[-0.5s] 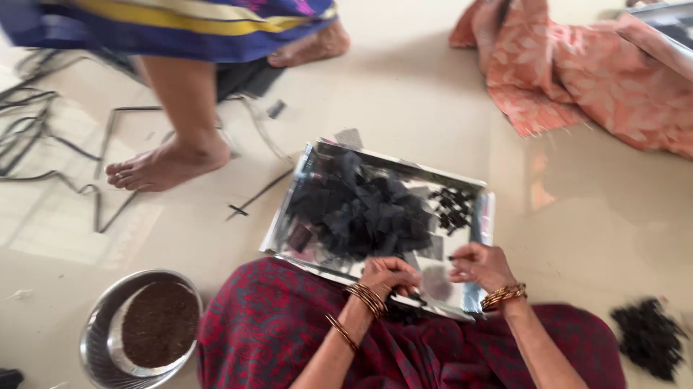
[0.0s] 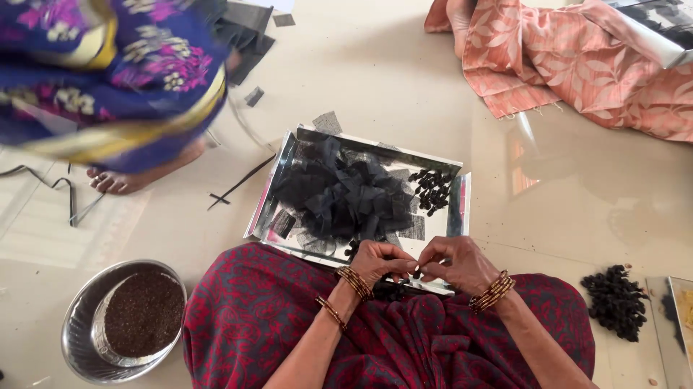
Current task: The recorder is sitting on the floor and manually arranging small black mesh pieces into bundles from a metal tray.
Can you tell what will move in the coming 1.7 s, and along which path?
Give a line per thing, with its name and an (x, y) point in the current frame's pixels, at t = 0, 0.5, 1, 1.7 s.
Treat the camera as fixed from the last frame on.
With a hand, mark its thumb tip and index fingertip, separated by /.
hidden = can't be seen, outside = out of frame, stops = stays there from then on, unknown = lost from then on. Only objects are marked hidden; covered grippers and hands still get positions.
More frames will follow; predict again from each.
small black mesh bundle: (417, 272) (412, 260) (408, 264) (400, 254)
left hand: (411, 261)/(410, 262) (410, 263)/(407, 261) (407, 262)/(403, 261) (399, 252)/(395, 251)
right hand: (424, 271)/(421, 269) (419, 259)/(422, 256) (417, 280)/(416, 283) (437, 246)/(428, 247)

